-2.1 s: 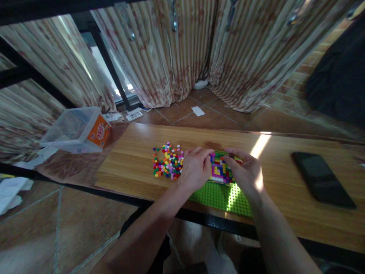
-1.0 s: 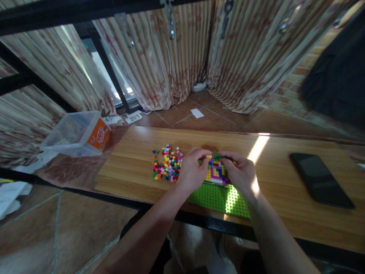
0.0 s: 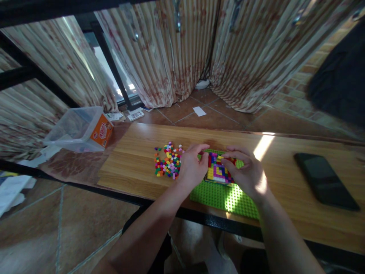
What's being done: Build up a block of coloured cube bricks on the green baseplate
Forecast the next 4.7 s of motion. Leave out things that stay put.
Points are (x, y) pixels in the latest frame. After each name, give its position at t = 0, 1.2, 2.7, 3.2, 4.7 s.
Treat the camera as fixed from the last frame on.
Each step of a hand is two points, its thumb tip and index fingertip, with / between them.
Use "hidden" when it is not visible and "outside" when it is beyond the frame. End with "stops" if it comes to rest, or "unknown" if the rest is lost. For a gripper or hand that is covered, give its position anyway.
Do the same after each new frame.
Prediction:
left hand: (205, 153)/(210, 148) (209, 156)/(216, 156) (180, 151)/(185, 153) (184, 151)/(186, 154) (214, 156)/(216, 156)
right hand: (223, 158)/(222, 158) (221, 152)/(218, 152) (228, 152)/(224, 155) stops

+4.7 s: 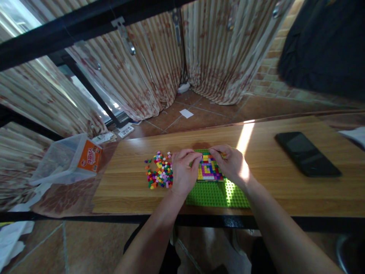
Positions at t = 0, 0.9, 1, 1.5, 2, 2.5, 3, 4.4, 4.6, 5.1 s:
left hand: (200, 157)/(202, 156) (200, 157)/(201, 155) (200, 157)/(200, 154) (201, 158)/(201, 155) (201, 158)/(200, 152) (159, 154)/(164, 149) (169, 155)/(173, 155) (199, 157)/(201, 158) (199, 158)/(200, 157) (199, 158)/(198, 156)
right hand: (211, 149)/(208, 153) (204, 153)/(201, 153) (204, 153)/(201, 153) (204, 154)/(201, 153) (205, 151)/(202, 153) (209, 150)/(207, 153) (209, 151)/(207, 153) (208, 152)/(206, 154) (204, 153)/(203, 154) (202, 154)/(202, 154)

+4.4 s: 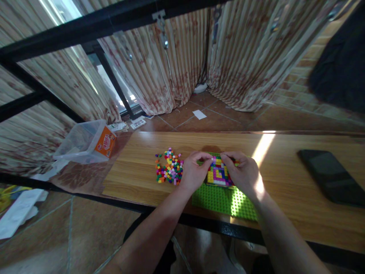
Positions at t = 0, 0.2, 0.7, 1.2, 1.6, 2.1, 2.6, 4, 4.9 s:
left hand: (212, 160)/(214, 161) (211, 160)/(213, 159) (211, 160)/(211, 158) (212, 160)/(212, 159) (212, 161)/(211, 158) (213, 157)/(211, 156) (215, 157)/(213, 157) (191, 157)/(195, 158) (207, 161)/(211, 156)
right hand: (222, 155)/(219, 158) (219, 156)/(216, 157) (215, 157)/(214, 156) (215, 157)/(214, 157) (220, 154)/(216, 155) (224, 154)/(218, 152) stops

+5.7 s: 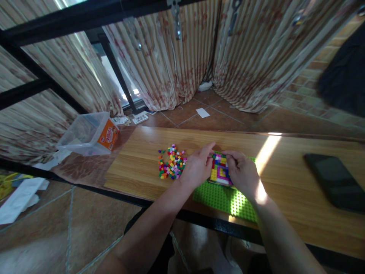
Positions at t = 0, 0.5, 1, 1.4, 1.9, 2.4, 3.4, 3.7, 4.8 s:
left hand: (209, 159)/(216, 144) (209, 156)/(214, 143) (216, 153)/(219, 155) (216, 153)/(219, 156) (211, 149)/(217, 151) (211, 154)/(218, 156) (193, 169)/(194, 168) (187, 166)/(191, 168) (209, 160)/(210, 160)
right hand: (229, 155)/(220, 154) (228, 155)/(220, 154) (228, 155)/(220, 154) (227, 155)/(220, 153) (241, 153)/(234, 157) (235, 151)/(227, 156) (234, 150)/(229, 157) (234, 151)/(229, 155) (234, 151)/(229, 153)

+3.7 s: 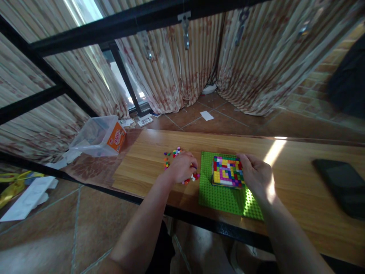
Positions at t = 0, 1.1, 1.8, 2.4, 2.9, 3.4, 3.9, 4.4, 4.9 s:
left hand: (193, 168)/(196, 171) (215, 163)/(215, 164) (216, 164)/(216, 161) (213, 161)/(215, 160) (214, 162)/(215, 160) (191, 158)/(196, 157) (192, 164)/(193, 165) (191, 161)/(194, 164) (196, 160)/(199, 162)
right hand: (240, 155)/(235, 159) (240, 154)/(234, 157) (228, 164)/(216, 159) (226, 165)/(213, 161) (225, 165)/(212, 162) (233, 161)/(222, 156) stops

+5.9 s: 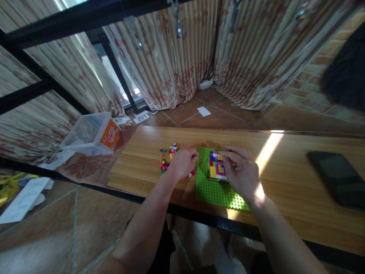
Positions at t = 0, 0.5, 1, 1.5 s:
left hand: (195, 158)/(198, 161) (203, 157)/(206, 156) (211, 161)/(213, 155) (214, 161)/(215, 155)
right hand: (225, 157)/(217, 154) (223, 157)/(217, 153) (214, 162)/(212, 157) (214, 162)/(211, 159)

